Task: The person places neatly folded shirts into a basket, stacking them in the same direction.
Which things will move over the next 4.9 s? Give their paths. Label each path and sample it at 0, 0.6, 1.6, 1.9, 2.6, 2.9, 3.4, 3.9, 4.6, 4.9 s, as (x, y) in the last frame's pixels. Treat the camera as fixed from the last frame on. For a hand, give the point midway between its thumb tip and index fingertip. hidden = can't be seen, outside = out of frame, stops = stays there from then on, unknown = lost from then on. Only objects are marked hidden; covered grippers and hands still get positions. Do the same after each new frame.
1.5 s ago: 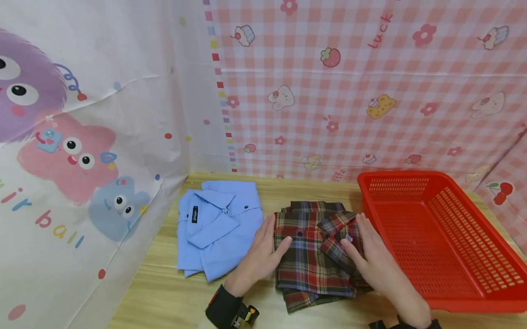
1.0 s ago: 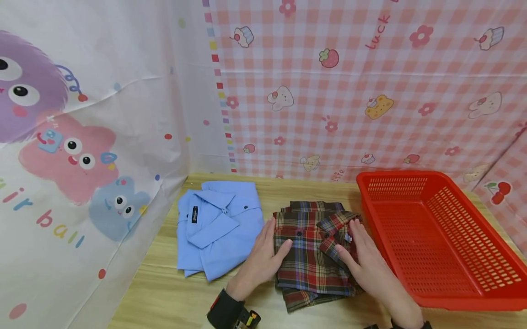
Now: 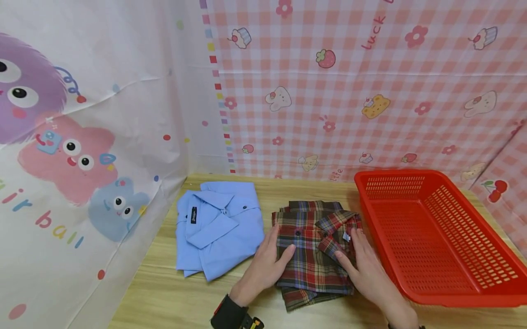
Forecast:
right hand: (339, 237) (341, 242) (350, 243) (351, 242) (349, 240) (349, 239) (346, 237) (347, 234) stops

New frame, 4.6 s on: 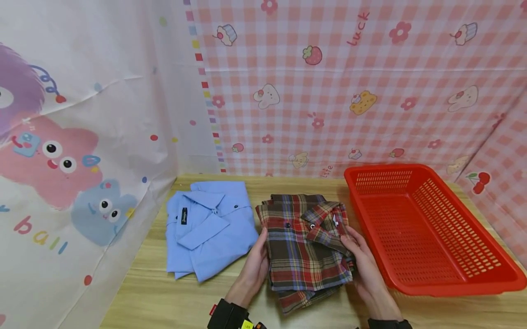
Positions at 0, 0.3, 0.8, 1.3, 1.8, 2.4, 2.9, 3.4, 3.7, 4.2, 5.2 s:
folded red and brown plaid shirt: (306, 248) (306, 247) (306, 247) (308, 245) (312, 239) (316, 236) (318, 235) (325, 234) (330, 234) (338, 233) (356, 233)
left hand: (266, 222) (266, 222) (266, 222) (265, 219) (268, 214) (270, 211) (274, 208) (280, 209) (285, 208) (294, 207) (312, 207)
right hand: (340, 227) (340, 227) (341, 226) (343, 222) (348, 219) (352, 217) (355, 214) (363, 215) (368, 216) (376, 217) (396, 217)

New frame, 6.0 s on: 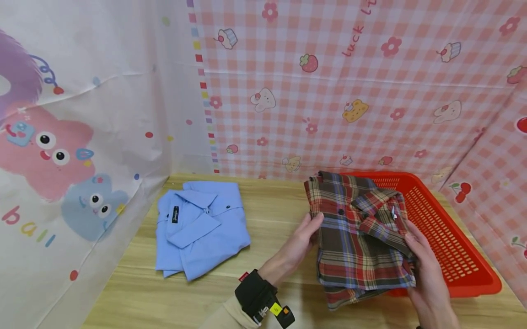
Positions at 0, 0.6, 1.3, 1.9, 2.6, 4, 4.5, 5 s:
folded red and brown plaid shirt: (361, 235) (370, 236) (380, 236) (387, 237) (393, 235) (409, 230) (412, 230) (406, 235)
left hand: (321, 209) (331, 207) (340, 207) (346, 208) (352, 205) (371, 206) (369, 205) (367, 208)
right hand: (399, 224) (407, 226) (417, 228) (426, 228) (433, 224) (447, 218) (449, 215) (438, 218)

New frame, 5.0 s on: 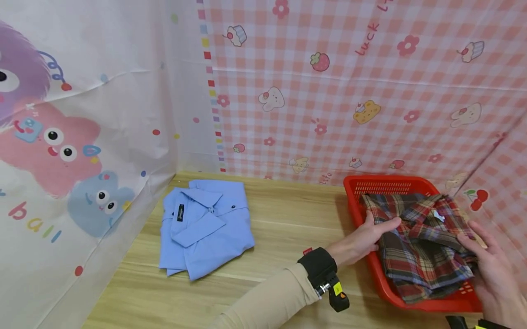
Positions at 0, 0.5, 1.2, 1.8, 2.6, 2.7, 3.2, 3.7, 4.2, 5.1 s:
left hand: (378, 214) (380, 218) (380, 221) (373, 219) (353, 216) (351, 215) (343, 211) (339, 208) (334, 208) (321, 206)
right hand: (453, 226) (445, 227) (457, 230) (452, 233) (437, 230) (435, 230) (424, 228) (420, 226) (412, 224) (393, 219)

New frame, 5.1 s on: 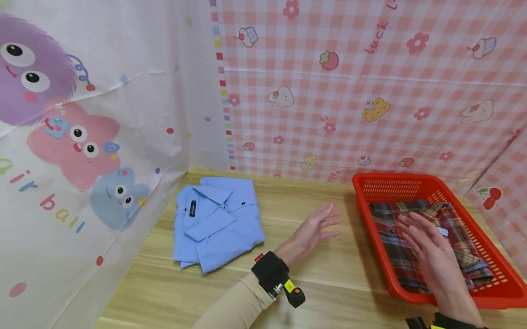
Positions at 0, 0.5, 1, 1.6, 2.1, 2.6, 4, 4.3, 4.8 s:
left hand: (330, 202) (320, 202) (312, 203) (301, 204) (291, 204) (284, 203) (263, 202) (256, 201) (247, 201)
right hand: (402, 215) (391, 213) (381, 213) (373, 214) (365, 214) (357, 213) (333, 215) (330, 216) (321, 217)

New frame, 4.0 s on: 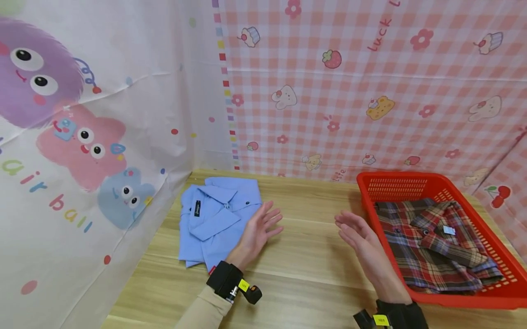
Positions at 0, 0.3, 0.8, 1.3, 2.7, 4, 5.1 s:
left hand: (267, 201) (259, 200) (251, 201) (239, 202) (217, 206) (196, 210) (171, 216)
right hand: (337, 214) (334, 215) (325, 217) (317, 220) (303, 223) (285, 230) (270, 233)

